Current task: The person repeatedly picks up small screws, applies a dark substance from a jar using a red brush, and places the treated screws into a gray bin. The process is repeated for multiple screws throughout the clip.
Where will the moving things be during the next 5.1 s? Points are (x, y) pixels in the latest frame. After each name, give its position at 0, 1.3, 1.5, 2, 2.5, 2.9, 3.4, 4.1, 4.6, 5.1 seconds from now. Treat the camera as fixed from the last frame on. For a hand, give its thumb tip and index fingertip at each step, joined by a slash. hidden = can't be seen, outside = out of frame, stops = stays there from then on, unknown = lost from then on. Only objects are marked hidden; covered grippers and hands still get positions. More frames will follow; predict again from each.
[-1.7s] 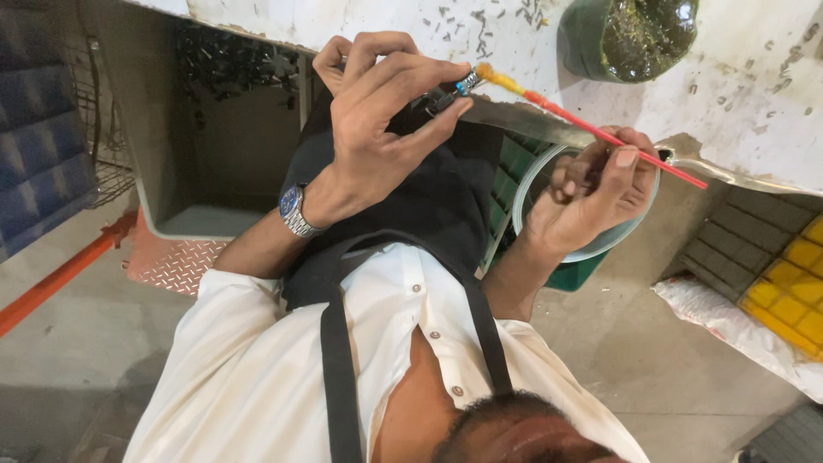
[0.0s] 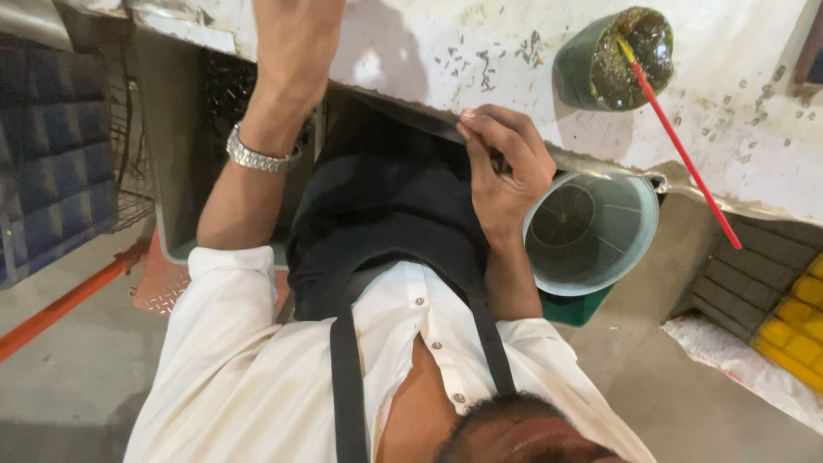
small lock cylinder with black key: hidden (470, 104) (473, 112) (498, 86) (444, 90) (482, 144) (494, 149) (497, 148) (387, 135) hidden
left hand: outside (472, 132)/(484, 80) (464, 132)/(479, 94) (425, 36)/(415, 21) (446, 115)/(460, 83) (476, 163)/(481, 126) (482, 168)/(491, 137) (483, 168)/(495, 134) (374, 141)/(383, 121) outside
right hand: (463, 124)/(471, 117) (484, 129)/(496, 119) (484, 133)/(492, 121) (501, 116)/(512, 112) (486, 144)/(496, 138) (499, 143)/(513, 141) (504, 153)/(517, 152) (505, 153)/(522, 150) (467, 151)/(480, 150) (495, 170)/(506, 167)

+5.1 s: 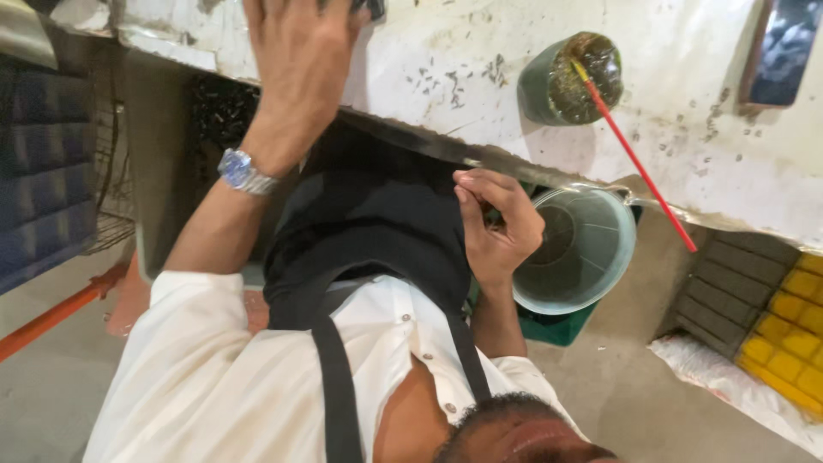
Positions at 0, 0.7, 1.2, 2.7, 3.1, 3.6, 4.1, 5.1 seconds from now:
red brush with yellow tip: (634, 154) (634, 154) (634, 154) (672, 193) (546, 178) (630, 167) stops
small lock cylinder with black key: hidden (383, 84) (404, 131) (425, 130) (429, 137) (329, 92) hidden hidden
left hand: (357, 15)/outside (382, 95)/(401, 55) (415, 144)/(414, 114) (424, 148)/(425, 116) (431, 152)/(430, 121) (349, 100)/(355, 78) unknown
right hand: (462, 182)/(470, 178) (444, 136)/(447, 125) (452, 133)/(459, 129) (682, 227)/(670, 217) (597, 207)/(585, 198) (602, 176)/(592, 172) (414, 133)/(430, 93) (438, 117)/(443, 100)

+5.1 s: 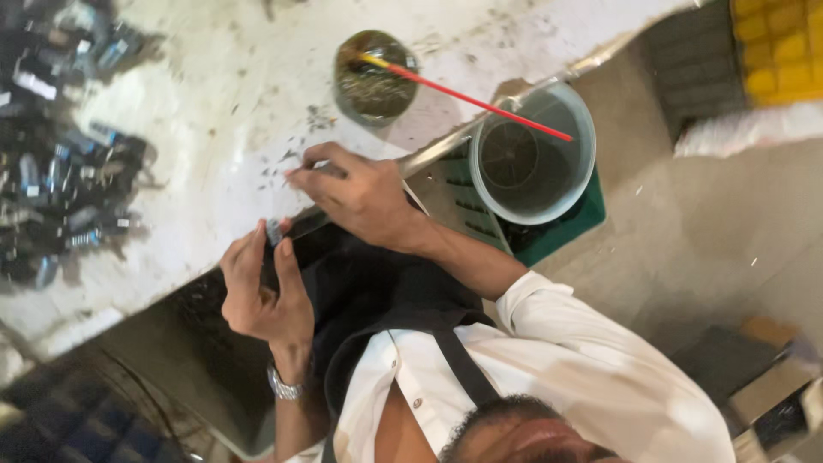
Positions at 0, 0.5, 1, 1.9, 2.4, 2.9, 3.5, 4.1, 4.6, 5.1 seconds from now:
red brush with yellow tip: (465, 98) (465, 98) (465, 98) (465, 98) (465, 98) (465, 98) (416, 150) (375, 137) stops
small lock cylinder with black key: (274, 237) (250, 231) (253, 232) (296, 226) (324, 222) (328, 224) (309, 203) (198, 292) hidden hidden
left hand: (281, 236)/(260, 222) (261, 233)/(244, 219) (271, 212)/(249, 204) (270, 219)/(246, 201) (334, 232)/(305, 218) (334, 232)/(311, 217) (319, 207)/(291, 189) (217, 285)/(189, 273) unknown
right hand: (305, 187)/(294, 175) (297, 189)/(299, 175) (306, 211)/(299, 197) (337, 199)/(335, 190) (333, 211)/(338, 202) (416, 160)/(422, 140) (495, 122)/(479, 118) (517, 77)/(503, 93) (330, 206)/(319, 186) (301, 205)/(299, 202)

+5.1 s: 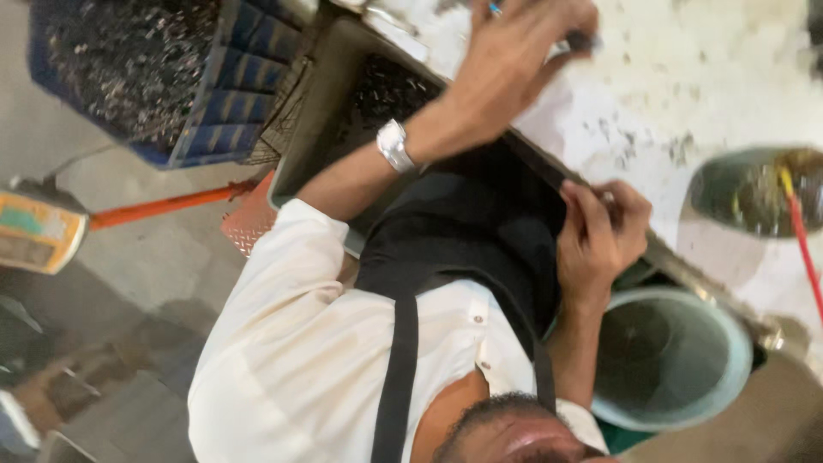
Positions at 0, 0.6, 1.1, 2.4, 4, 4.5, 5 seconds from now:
red brush with yellow tip: (808, 264) (808, 264) (808, 264) (703, 279) outside stops
small lock cylinder with black key: hidden (604, 184) (612, 190) (580, 194) hidden hidden hidden
small lock cylinder with black key: hidden hidden hidden hidden (603, 49) (594, 215) (598, 234)
right hand: (571, 183)/(579, 183) (622, 187)/(629, 186) (627, 194)/(636, 196) (732, 332)/(729, 314) (583, 218)/(595, 215) (609, 225)/(624, 225) (596, 239)/(622, 245)

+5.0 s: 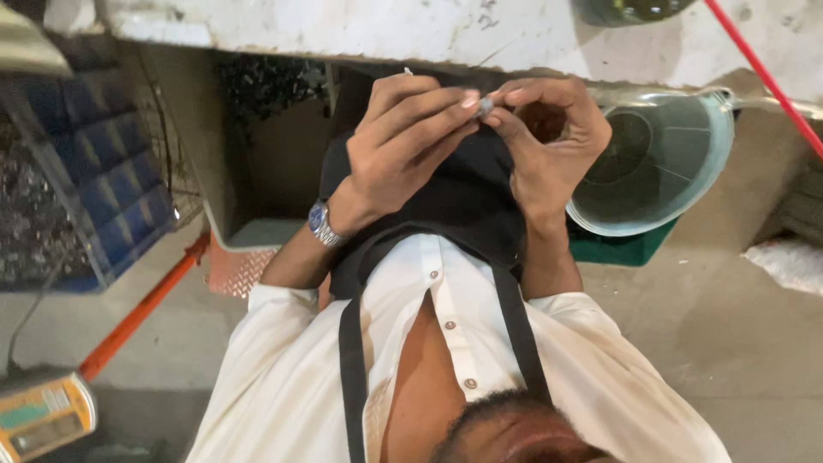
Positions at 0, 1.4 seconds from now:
left hand: (474, 127)/(469, 99) (282, 143)/(272, 109)
right hand: (489, 109)/(516, 100) (701, 58)/(691, 49)

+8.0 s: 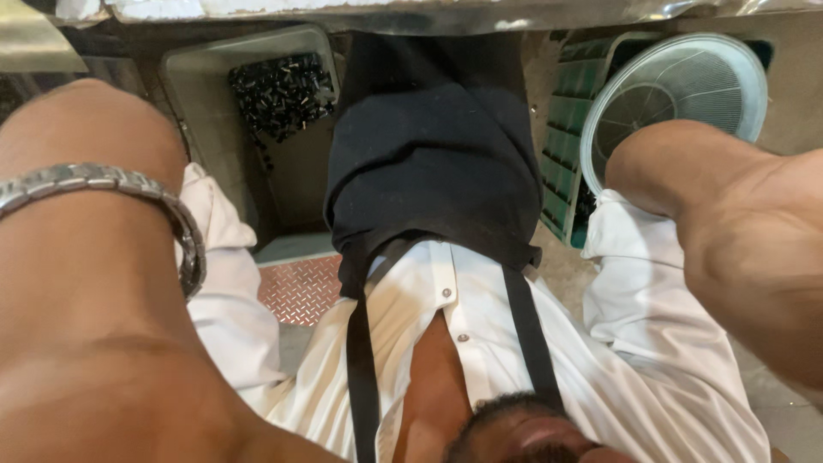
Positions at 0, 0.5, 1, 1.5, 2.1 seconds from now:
small lock cylinder with black key: hidden hidden hidden (395, 13) (419, 47)

